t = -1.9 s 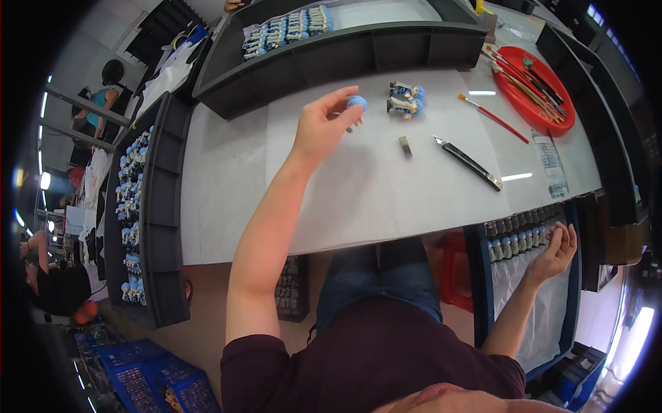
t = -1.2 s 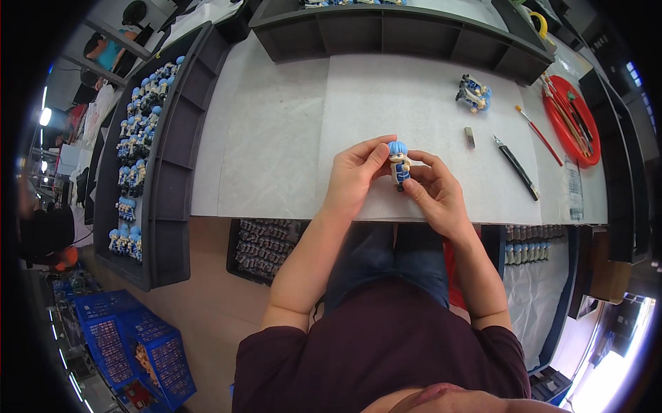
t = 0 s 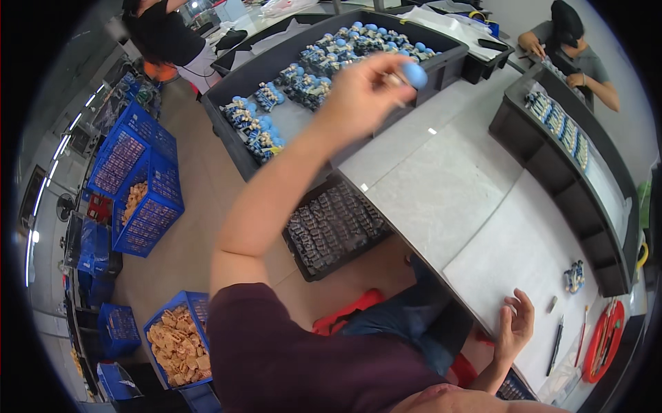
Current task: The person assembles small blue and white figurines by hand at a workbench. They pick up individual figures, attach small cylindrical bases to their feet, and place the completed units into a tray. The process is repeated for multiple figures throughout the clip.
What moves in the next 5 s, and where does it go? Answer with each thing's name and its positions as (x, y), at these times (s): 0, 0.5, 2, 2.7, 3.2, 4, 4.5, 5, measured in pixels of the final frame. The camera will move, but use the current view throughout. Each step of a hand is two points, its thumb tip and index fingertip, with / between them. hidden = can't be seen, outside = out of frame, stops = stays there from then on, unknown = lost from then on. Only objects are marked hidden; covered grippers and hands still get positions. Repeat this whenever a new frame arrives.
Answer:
blue-haired figurine: (403, 77) (275, 100) hidden hidden hidden hidden hidden hidden
blue-haired figurine: (571, 280) (571, 280) (505, 273) (502, 275) (504, 275) (481, 223) (293, 72) hidden
left hand: (408, 91)/(413, 64) (275, 109)/(273, 97) (522, 263)/(526, 259) (518, 261)/(522, 261) (517, 260)/(520, 261) (494, 201)/(503, 205) (299, 74)/(298, 63) (267, 113)/(274, 91)
right hand: (506, 308)/(520, 293) (505, 309)/(518, 295) (508, 293)/(519, 280) (506, 295)/(519, 282) (505, 295)/(520, 286) (510, 301)/(527, 291) (511, 303)/(526, 291) (504, 302)/(514, 291)

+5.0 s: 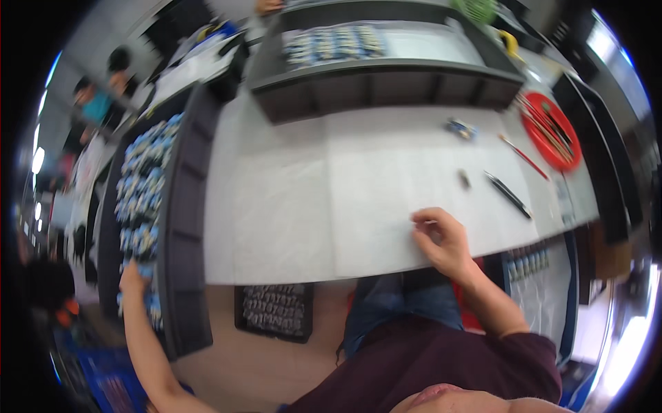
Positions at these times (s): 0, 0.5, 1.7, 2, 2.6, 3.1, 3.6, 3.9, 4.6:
blue-haired figurine: (460, 129) (463, 124) (402, 209) (397, 208) (402, 209) stops
left hand: (144, 280)/(132, 260) (297, 230)/(299, 218) (383, 193)/(391, 183) (376, 192)/(385, 183) (382, 193)/(386, 184) (379, 193)/(387, 185) (387, 193)/(390, 183) (390, 202)/(386, 179) (389, 203)/(386, 178)
right hand: (418, 232)/(416, 217) (463, 132)/(458, 112) (420, 219)/(412, 204) (417, 215)/(408, 201) (421, 214)/(409, 202) (420, 214)/(410, 200) (421, 216)/(418, 194) (415, 226)/(432, 188) (415, 226)/(428, 191)

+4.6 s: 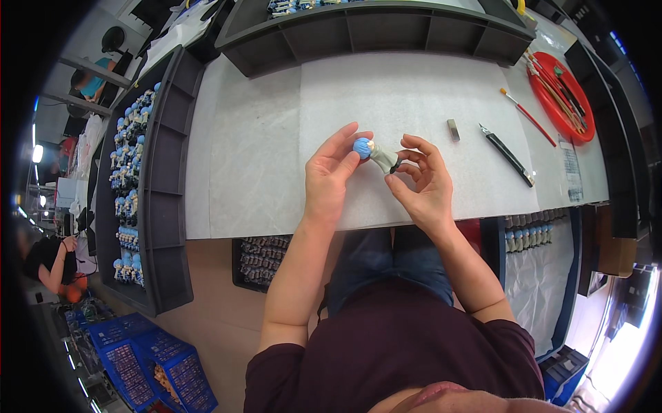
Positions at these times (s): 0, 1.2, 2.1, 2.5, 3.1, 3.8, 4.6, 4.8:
blue-haired figurine: (376, 155) (573, 237) (551, 229) hidden hidden hidden hidden hidden
bunch of blue-haired figurines: hidden hidden hidden hidden outside outside (366, 5) outside
bunch of blue-haired figurines: hidden hidden hidden hidden outside outside (339, 13) (339, 16)
left hand: (359, 151)/(356, 124) (358, 166)/(363, 147) (362, 167)/(364, 152) (395, 186)/(395, 172) (367, 135)/(374, 122) (301, 13)/outside (333, 19)/(352, 2) (332, 17)/(349, 5)
right hand: (389, 177)/(405, 139) (569, 240)/(573, 240) (558, 229)/(563, 230) (588, 220)/(599, 219) (550, 177)/(559, 160) (370, 5)/outside (375, 16)/outside outside

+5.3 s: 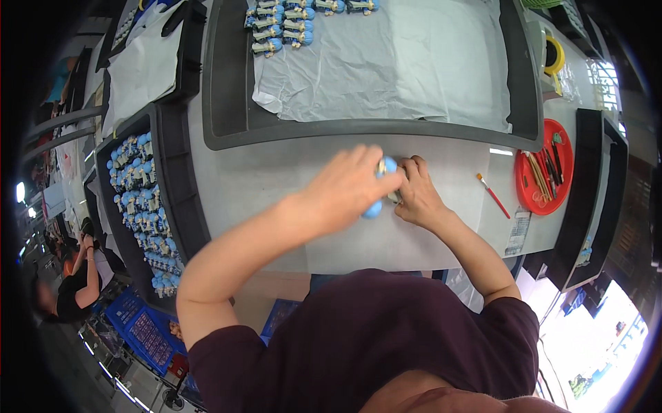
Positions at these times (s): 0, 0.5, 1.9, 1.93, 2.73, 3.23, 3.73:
bunch of blue-haired figurines: (379, 188) (367, 204) (360, 203) stops
bunch of blue-haired figurines: (329, 5) (329, 5) (340, 27) (340, 27) (347, 165) stops
bunch of blue-haired figurines: (362, 5) (362, 5) hidden hidden (431, 186) stops
left hand: (359, 184)/(383, 174) (372, 199)/(388, 166) (334, 22)/outside (343, 33)/outside (337, 204)/(360, 170) (267, 55)/(282, 14) (276, 55)/(277, 22)
right hand: (405, 200)/(388, 169) (412, 106)/(396, 72) (366, 7)/outside (372, 6)/outside (432, 211)/(417, 182) (307, 42)/(293, 13) (300, 45)/(287, 13)

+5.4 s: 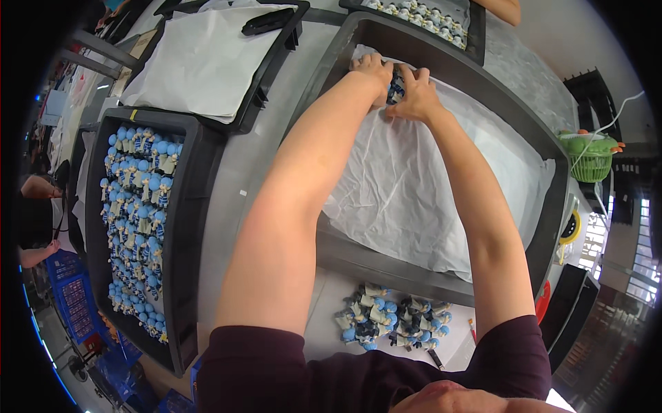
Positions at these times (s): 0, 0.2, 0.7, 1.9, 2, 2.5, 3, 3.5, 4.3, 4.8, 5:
bunch of blue-haired figurines: (369, 76) (371, 80) (372, 225) hidden hidden hidden hidden hidden hidden hidden hidden
bunch of blue-haired figurines: (397, 87) (397, 85) (468, 173) hidden hidden hidden hidden hidden hidden hidden hidden
blue-haired figurine: hidden hidden hidden (345, 91) (349, 94) (368, 375) (346, 401) (351, 393) stops
left hand: (370, 103)/(382, 65) (370, 106)/(383, 69) (359, 250)/(384, 188) (348, 360)/(347, 348) (337, 356)/(334, 350) (319, 357)/(319, 352) (350, 361)/(361, 355) (353, 356)/(363, 348) stops
right hand: (389, 113)/(402, 68) (386, 111)/(406, 68) (443, 208)/(446, 147) (352, 96)/(359, 88) (363, 92)/(368, 88) (406, 353)/(406, 352) (359, 376)/(360, 377) (358, 366)/(364, 361) (364, 365)/(367, 356) stops

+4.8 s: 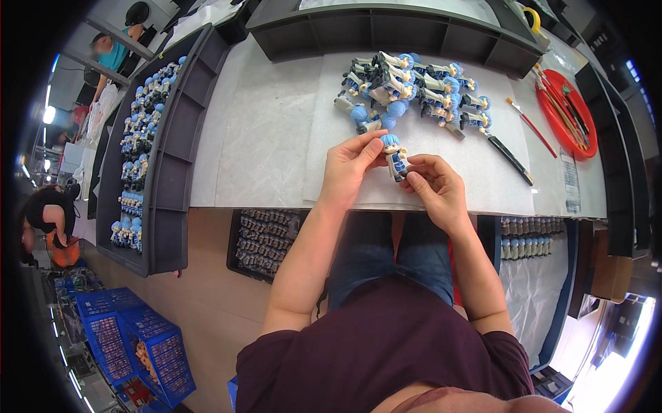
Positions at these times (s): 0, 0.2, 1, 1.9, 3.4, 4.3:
blue-haired figurine: (395, 158) (395, 159) (301, 126) hidden hidden hidden
left hand: (378, 141)/(387, 132) (377, 142)/(386, 133) (309, 143)/(285, 97) (134, 200)/(128, 186) (345, 142)/(356, 130) (345, 142)/(358, 134)
right hand: (411, 175)/(408, 160) (409, 176)/(409, 159) (418, 174)/(419, 155) (413, 177)/(413, 163) (381, 173)/(382, 155) (376, 175)/(378, 159)

